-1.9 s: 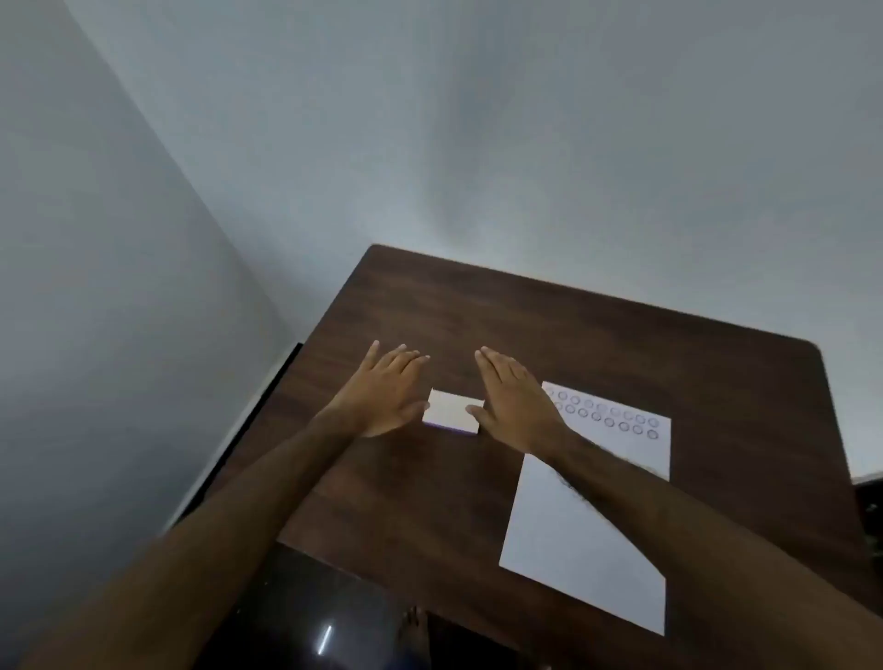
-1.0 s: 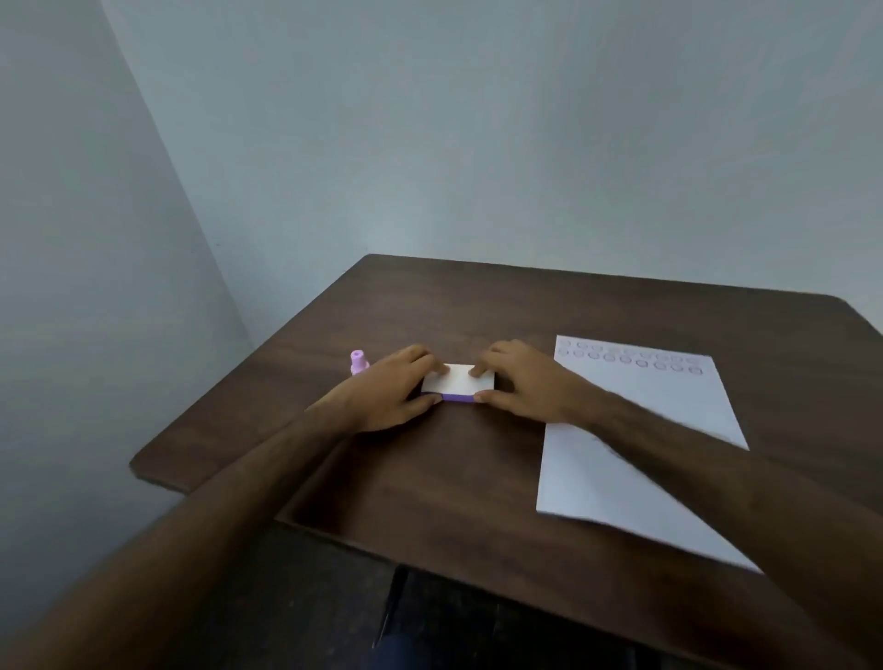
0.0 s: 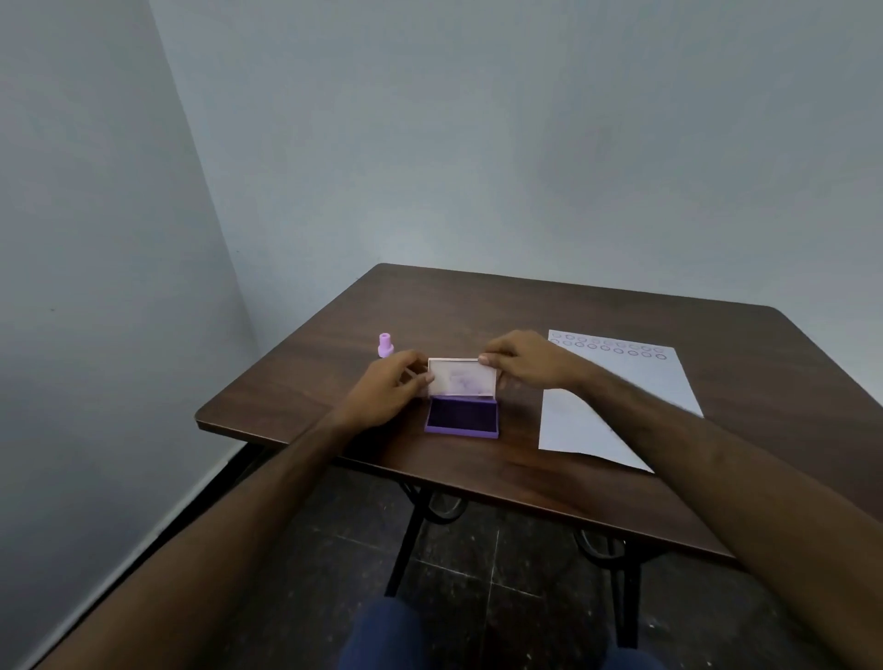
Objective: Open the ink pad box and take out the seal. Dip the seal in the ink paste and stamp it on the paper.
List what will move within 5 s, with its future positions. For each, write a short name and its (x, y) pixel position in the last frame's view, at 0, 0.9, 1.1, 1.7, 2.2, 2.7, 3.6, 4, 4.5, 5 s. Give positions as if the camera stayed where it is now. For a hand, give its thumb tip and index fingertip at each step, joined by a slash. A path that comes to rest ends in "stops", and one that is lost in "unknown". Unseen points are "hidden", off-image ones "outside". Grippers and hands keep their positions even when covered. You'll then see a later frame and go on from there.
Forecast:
small pink seal stamp: (385, 344) (387, 343) (412, 344) (457, 354) (463, 399) (452, 405) (450, 410) stops
round pink seal cap: (385, 354) (387, 352) (410, 350) (445, 358) (403, 380) hidden hidden hidden hidden hidden
left hand: (429, 374)/(430, 373) (392, 339)/(379, 352) (417, 347)/(406, 348) (453, 370)/(447, 354) (408, 387)/(404, 370) (447, 431)/(441, 390) (448, 437)/(438, 401) stops
right hand: (480, 356)/(488, 375) (450, 351)/(461, 360) (438, 336)/(440, 327) (455, 356)/(458, 348) (460, 397)/(459, 388) (452, 404)/(453, 397) (448, 411)/(449, 406) (446, 415)/(450, 408) (448, 417)/(452, 408) (442, 417)/(439, 408)

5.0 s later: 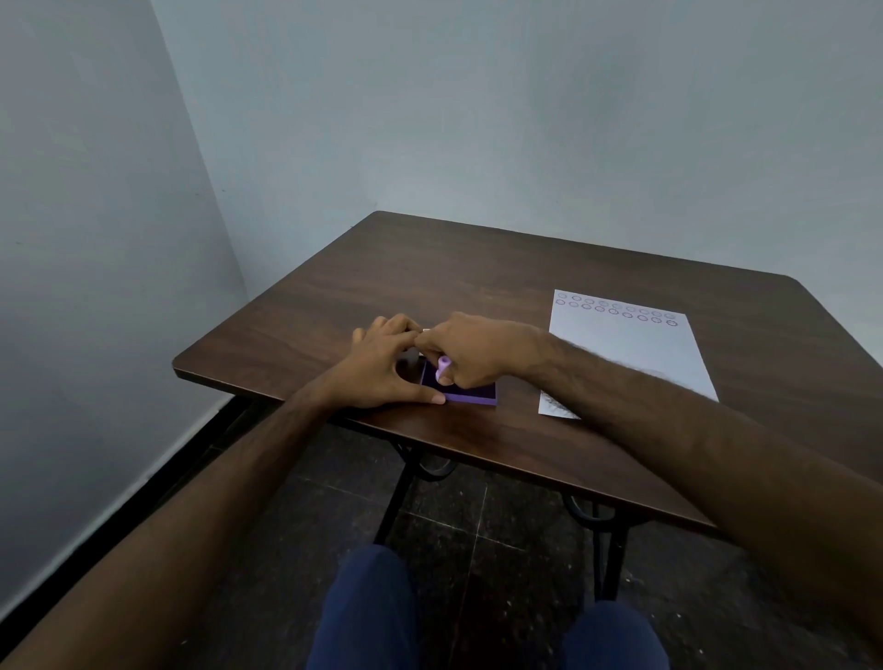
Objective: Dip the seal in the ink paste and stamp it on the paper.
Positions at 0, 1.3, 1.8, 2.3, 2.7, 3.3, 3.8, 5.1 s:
small pink seal stamp: (443, 369) (669, 337) (676, 413) (722, 381) (720, 401) (629, 451) (629, 460) (630, 466)
white paper sheet with stamp marks: (625, 354) (635, 370) (644, 428) (727, 428) (729, 451) stops
left hand: (442, 398)/(435, 356) (594, 366)/(588, 327) (602, 389)/(593, 362) (589, 396)/(611, 384) (592, 419)/(607, 404) (597, 426)/(613, 397) (597, 427)/(611, 396) (595, 434)/(605, 412)
right hand: (438, 376)/(436, 366) (676, 328)/(676, 346) (682, 406)/(687, 421) (733, 376)/(736, 391) (729, 398)/(723, 404) (621, 454)/(615, 441) (625, 461)/(619, 451) (633, 474)/(622, 465)

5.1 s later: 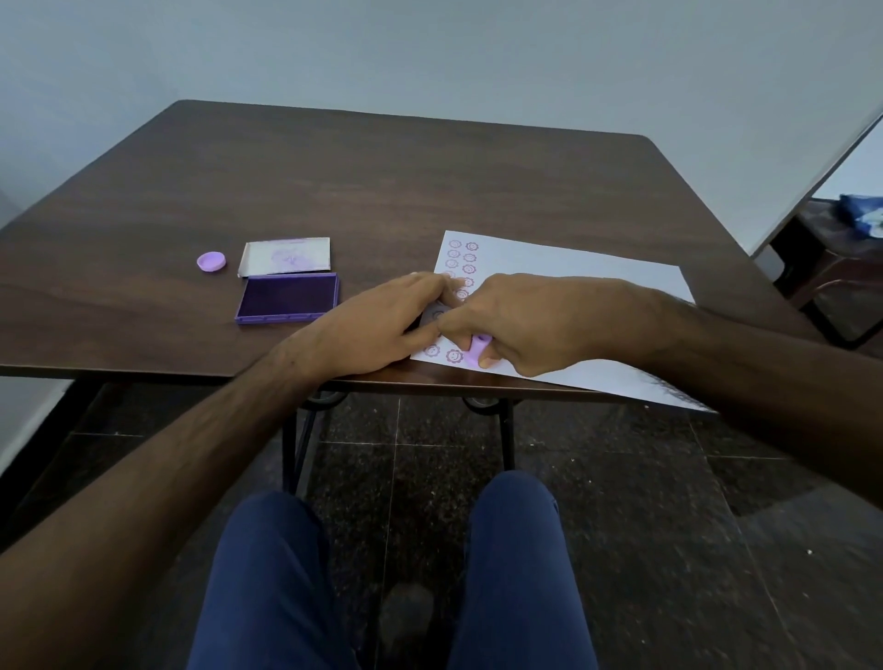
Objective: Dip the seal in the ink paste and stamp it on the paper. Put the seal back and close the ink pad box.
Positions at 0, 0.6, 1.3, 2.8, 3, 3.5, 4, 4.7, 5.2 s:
small pink seal stamp: (477, 351) (478, 352) (477, 352) (542, 206) (525, 205) (421, 173) (242, 197) (173, 228) (160, 225)
round pink seal cap: (211, 261) (211, 261) (211, 261) (211, 261) (211, 261) (205, 258) (199, 255) (173, 240) (174, 244)
white paper sheet with stamp marks: (566, 312) (566, 312) (566, 312) (541, 307) (531, 303) (530, 288) stops
left hand: (448, 325)/(459, 300) (452, 324)/(458, 302) (448, 324)/(457, 298) (434, 241)/(423, 205) (438, 230)/(419, 195) (233, 230)/(245, 206) (217, 263)/(210, 246) (210, 263)/(198, 251) (210, 266)/(199, 253)
right hand: (483, 358)/(467, 351) (486, 359)/(447, 363) (483, 357)/(466, 356) (545, 206)/(521, 216) (527, 205)/(502, 216) (430, 179)/(420, 193) (270, 201)/(271, 213) (202, 235)/(215, 225) (190, 232)/(200, 221)

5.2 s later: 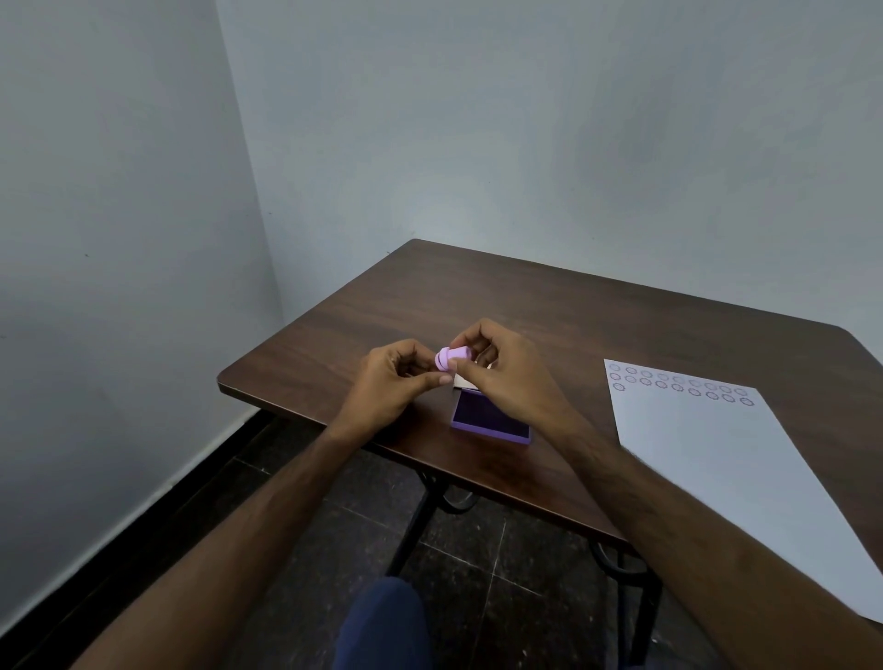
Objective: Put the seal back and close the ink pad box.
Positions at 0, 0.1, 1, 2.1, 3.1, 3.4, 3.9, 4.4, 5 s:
purple ink pad box base: (490, 419) (490, 419) (490, 419) (490, 419) (490, 419) (490, 419) (492, 428) (493, 429) (509, 410)
white ink pad lid: (466, 381) (466, 381) (466, 381) (504, 351) (499, 387) (494, 410) (494, 411) (494, 410) (512, 392)
small pink seal stamp: (454, 356) (456, 357) (416, 348) hidden (418, 348) stops
round pink seal cap: (440, 363) (443, 363) (415, 360) hidden (417, 359) stops
left hand: (447, 380)/(441, 368) (447, 379)/(441, 369) (416, 352)/(411, 329) (465, 351)/(456, 310) (453, 380)/(462, 383) (440, 399)/(462, 402) (472, 425)/(476, 399) (467, 425)/(478, 394) (526, 406)/(531, 376)
right hand: (449, 355)/(455, 348) (450, 355)/(455, 350) (412, 353)/(418, 344) (547, 357)/(549, 337) (542, 399)/(528, 392) (537, 430)/(523, 411) (522, 438)/(520, 413) (524, 435)/(515, 403) (600, 405)/(596, 379)

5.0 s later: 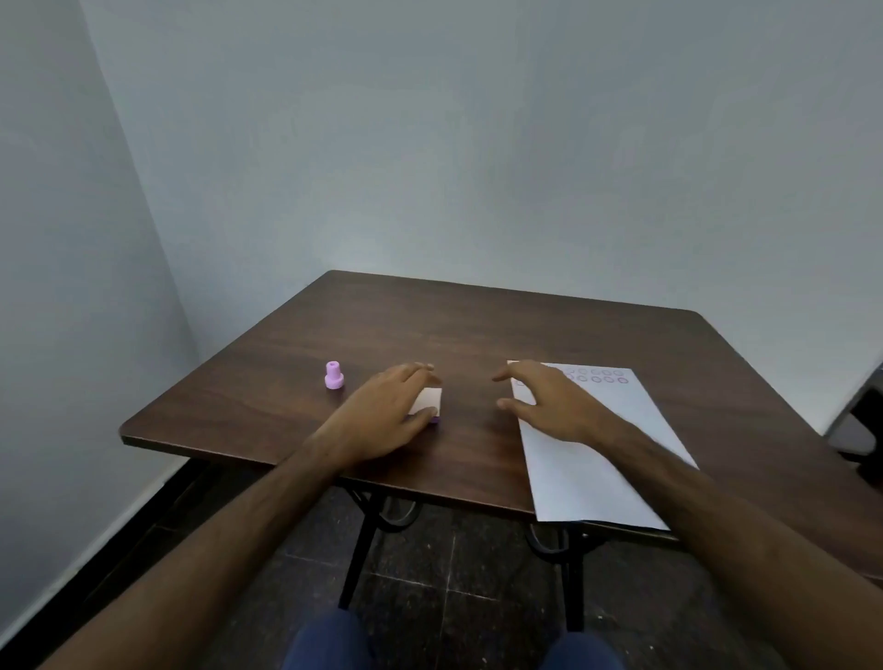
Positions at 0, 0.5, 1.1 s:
white paper sheet with stamp marks: (593, 437) (577, 422) (548, 363)
left hand: (433, 409)/(436, 382) (540, 417)/(537, 386) (511, 358)/(509, 332)
right hand: (498, 400)/(494, 378) (581, 422)/(587, 390) (546, 356)/(560, 335)

